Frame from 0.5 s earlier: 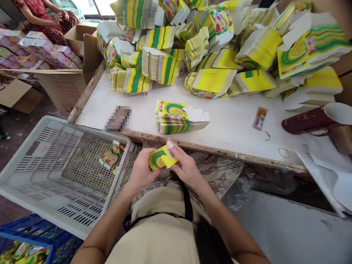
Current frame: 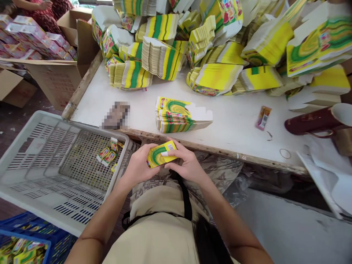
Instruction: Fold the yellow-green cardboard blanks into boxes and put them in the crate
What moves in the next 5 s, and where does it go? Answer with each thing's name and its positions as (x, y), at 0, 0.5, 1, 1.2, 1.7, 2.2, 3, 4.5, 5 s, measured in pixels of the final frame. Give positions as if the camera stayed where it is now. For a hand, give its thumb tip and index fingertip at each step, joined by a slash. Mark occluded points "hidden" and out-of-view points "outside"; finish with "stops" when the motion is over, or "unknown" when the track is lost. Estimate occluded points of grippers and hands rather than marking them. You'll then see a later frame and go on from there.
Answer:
yellow-green cardboard box blank: (162, 154) (104, 159) hidden hidden hidden hidden hidden hidden hidden
yellow-green cardboard box blank: (182, 110) (180, 109) (144, 144) (132, 146) (165, 154) (170, 156) (162, 157) hidden hidden
yellow-green cardboard box blank: hidden hidden (182, 109) (182, 109) (182, 109) (182, 109) (182, 109) (142, 148) (165, 157)
left hand: (161, 165)/(159, 148) (110, 166)/(100, 150) (142, 156)/(150, 135) (112, 146)/(134, 138) (136, 176)/(149, 140) (167, 168)/(167, 149) (160, 166)/(158, 151) unknown
right hand: (166, 164)/(164, 154) (183, 121)/(186, 106) (159, 155)/(160, 137) (143, 172)/(145, 153) (179, 158)/(172, 162) (165, 152)/(160, 138) (169, 165)/(164, 159) (151, 163)/(150, 152) (175, 159)/(166, 162)

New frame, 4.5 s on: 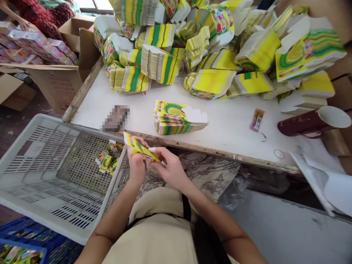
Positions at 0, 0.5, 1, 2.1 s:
yellow-green cardboard box blank: (142, 149) (163, 158) (169, 157) (154, 158)
right hand: (150, 164)/(149, 153) (174, 160)/(165, 162) (163, 156)/(158, 144) (161, 164)/(160, 147)

